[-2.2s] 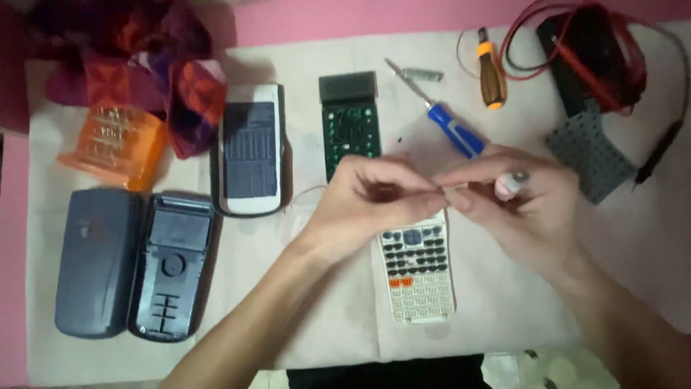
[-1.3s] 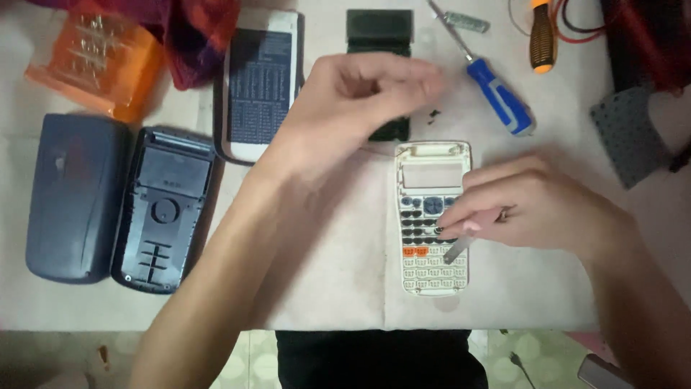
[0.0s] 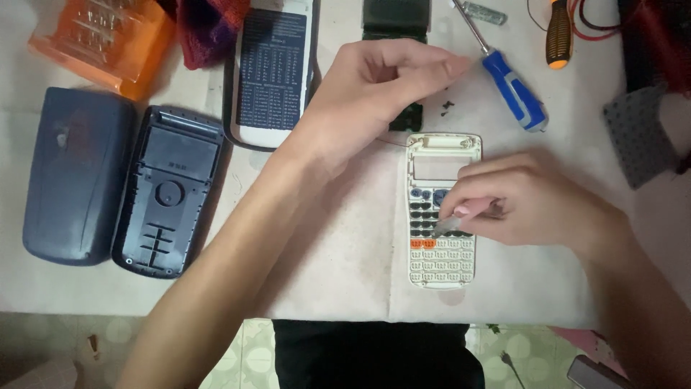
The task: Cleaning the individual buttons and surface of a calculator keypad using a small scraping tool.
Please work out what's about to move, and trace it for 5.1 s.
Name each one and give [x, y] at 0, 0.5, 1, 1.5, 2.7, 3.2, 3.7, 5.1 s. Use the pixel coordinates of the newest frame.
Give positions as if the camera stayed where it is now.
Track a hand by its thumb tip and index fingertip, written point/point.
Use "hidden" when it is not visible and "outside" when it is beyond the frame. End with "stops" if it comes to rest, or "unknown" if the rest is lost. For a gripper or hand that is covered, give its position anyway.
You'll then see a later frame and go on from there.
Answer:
pink-handled scraper knife: [462, 215] [454, 216] [453, 203] [458, 206] [478, 234] [475, 236] [474, 220] [463, 271]
left hand: [461, 67]/[473, 66] [455, 69]/[471, 67] [454, 68]/[468, 74] [450, 68]/[464, 70] [451, 66]/[461, 71] [449, 70]/[463, 72] [464, 62]/[429, 106] [443, 61]/[438, 76]
right hand: [443, 220]/[447, 220] [443, 220]/[454, 222] [438, 222]/[473, 216] [440, 222]/[479, 217] [466, 226]/[460, 230] [465, 227]/[453, 232] [467, 215]/[448, 223] [480, 221]/[450, 221]

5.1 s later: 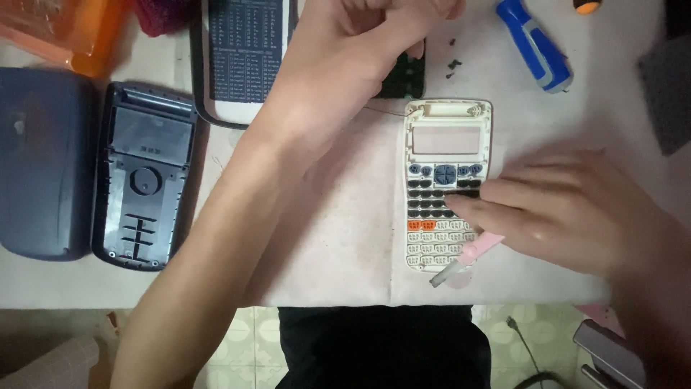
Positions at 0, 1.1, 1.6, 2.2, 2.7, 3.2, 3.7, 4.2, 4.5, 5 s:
pink-handled scraper knife: [471, 255] [486, 245] [480, 248] [474, 251] [472, 255] [468, 248] [482, 237] [585, 130] [565, 138] outside
small black calculator button: hidden hidden hidden hidden hidden [445, 205] [448, 206] [530, 108] [519, 111] [584, 102]
left hand: [449, 5]/[443, 25] [447, 6]/[449, 14] [449, 12]/[444, 22] [448, 7]/[445, 16] [448, 14]/[442, 19] [454, 12]/[441, 29] [461, 16]/[418, 54] [441, 225]/[433, 98] [430, 212]/[451, 56] [522, 138]/[534, 45]
right hand: [491, 199]/[457, 200] [499, 206]/[460, 196] [485, 205]/[461, 204] [456, 233]/[472, 207] [474, 216]/[461, 208] [486, 199]/[462, 211] [484, 215]/[463, 200] [622, 129]/[588, 142] [576, 119]/[535, 117] [602, 102]/[576, 105]

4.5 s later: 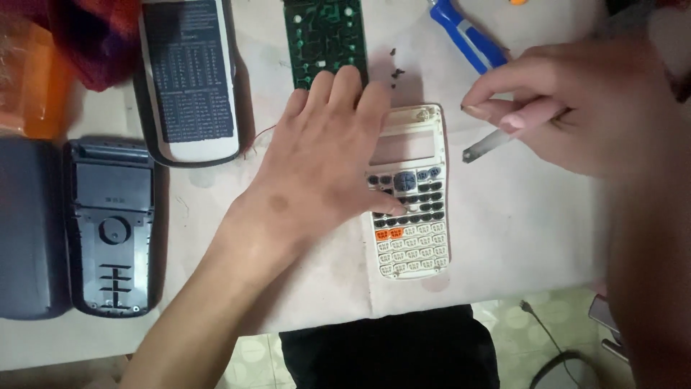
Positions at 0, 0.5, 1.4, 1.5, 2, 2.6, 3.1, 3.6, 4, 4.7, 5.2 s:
pink-handled scraper knife: [513, 128] [598, 29] [492, 107] [475, 112] [445, 119] [430, 116] [430, 116] [437, 114] [442, 119] [588, 73] [580, 162]
small black calculator button: [464, 107] [501, 98] [411, 71] [410, 72] [415, 90] [403, 76] [382, 64] [414, 77] [415, 77] [390, 66] [469, 151]
left hand: [399, 216]/[388, 63] [441, 143]/[434, 52] [416, 82]/[408, 56] [416, 85]/[406, 55] [422, 110]/[412, 77] [402, 82]/[404, 70] [376, 70]/[392, 61] [410, 91]/[418, 86] [430, 101]/[420, 66] [390, 80]/[402, 77] [461, 162]/[472, 156]
right hand: [520, 107]/[480, 111] [521, 95]/[495, 102] [526, 93]/[502, 156] [490, 122]/[471, 174] [468, 133]/[451, 181] [451, 136]/[441, 187] [448, 132]/[442, 183] [457, 130]/[451, 185] [452, 126]/[459, 186] [626, 75]/[550, 145] [469, 153]/[471, 126]

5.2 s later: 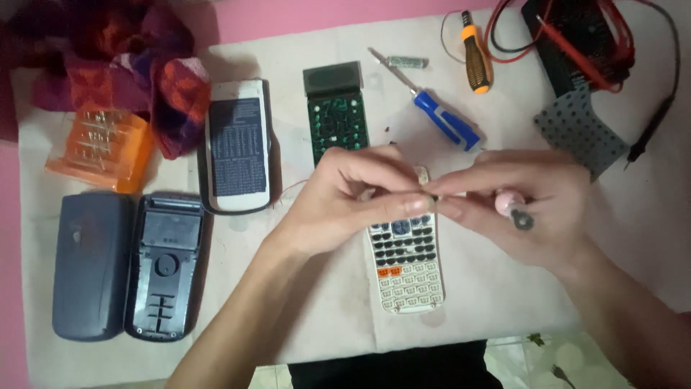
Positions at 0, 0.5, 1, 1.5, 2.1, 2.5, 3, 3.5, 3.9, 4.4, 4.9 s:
pink-handled scraper knife: [513, 207] [460, 243] [438, 270] [455, 276] [455, 274] [453, 275] [441, 268] [430, 263] [525, 160] [423, 110] [427, 119]
small black calculator button: [434, 200] [413, 227] [408, 244] [408, 248] [408, 248] [408, 248] [408, 248] [408, 248] hidden hidden hidden
small black calculator button: hidden hidden hidden hidden hidden hidden [414, 247] [413, 246] [469, 194] [396, 128] [401, 136]
left hand: [423, 207]/[430, 203] [382, 148]/[390, 158] [348, 114]/[394, 145] [341, 105]/[387, 141] [342, 103]/[387, 142] [340, 106]/[387, 143] [337, 110]/[389, 145] [337, 110]/[389, 143] [365, 121]/[389, 129] [388, 140]/[383, 111] [399, 145]/[394, 122]
right hand: [436, 201]/[435, 182] [426, 238]/[416, 225] [420, 249]/[410, 247] [432, 245]/[419, 246] [430, 248]/[421, 251] [427, 240]/[422, 250] [428, 241]/[419, 250] [422, 241]/[422, 247] [469, 190]/[482, 196] [401, 132]/[397, 141] [407, 129]/[395, 159]

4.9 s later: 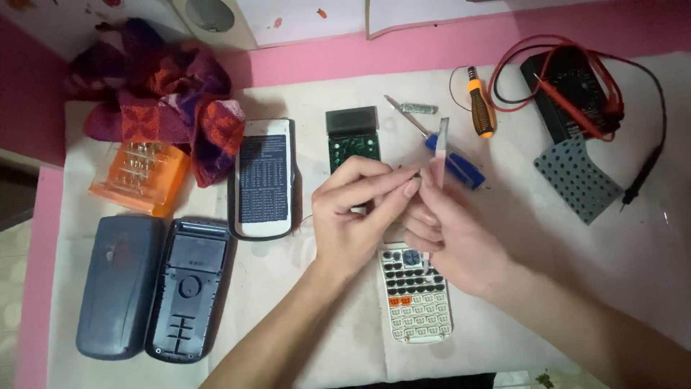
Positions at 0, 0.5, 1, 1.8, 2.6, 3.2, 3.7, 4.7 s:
pink-handled scraper knife: [439, 162] [410, 189] [396, 192] [464, 228] [485, 246] [466, 231] [478, 211] [460, 272]
small black calculator button: [417, 176] [391, 169] [381, 167] [376, 176] [417, 209] [425, 194] [419, 198] [430, 277]
left hand: [416, 185]/[411, 165] [392, 175]/[389, 160] [385, 171]/[381, 159] [372, 180]/[374, 199] [411, 204]/[415, 211] [416, 194]/[425, 196] [409, 198]/[418, 195] [397, 178]/[372, 125]
right hand: [421, 170]/[410, 195] [425, 194]/[399, 221] [408, 198]/[387, 234] [420, 243]/[422, 216] [422, 210]/[420, 196] [425, 198]/[432, 180] [416, 203]/[425, 185] [439, 286]/[436, 266]

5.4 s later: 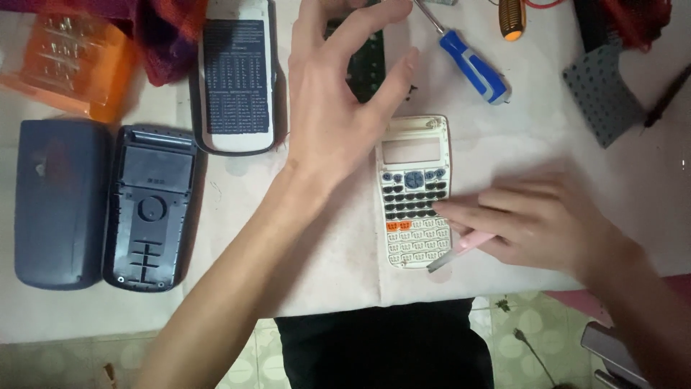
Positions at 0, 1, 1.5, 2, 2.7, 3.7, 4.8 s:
pink-handled scraper knife: [461, 246] [474, 237] [465, 236] [457, 234] [451, 241] [498, 208] [476, 54]
small black calculator button: [443, 204] [443, 204] [443, 204] [439, 202] [440, 202] [464, 195] [438, 83]
left hand: [411, 53]/[407, 8] [414, 66]/[428, 34] [416, 65]/[428, 36] [416, 68]/[426, 35] [418, 65]/[427, 34] [416, 65]/[428, 36] [437, 95]/[436, 62]
right hand: [457, 214]/[444, 216] [464, 214]/[458, 208] [458, 212]/[448, 206] [446, 220]/[455, 208] [438, 234]/[458, 207] [507, 204]/[478, 194] [482, 47]/[443, 106]

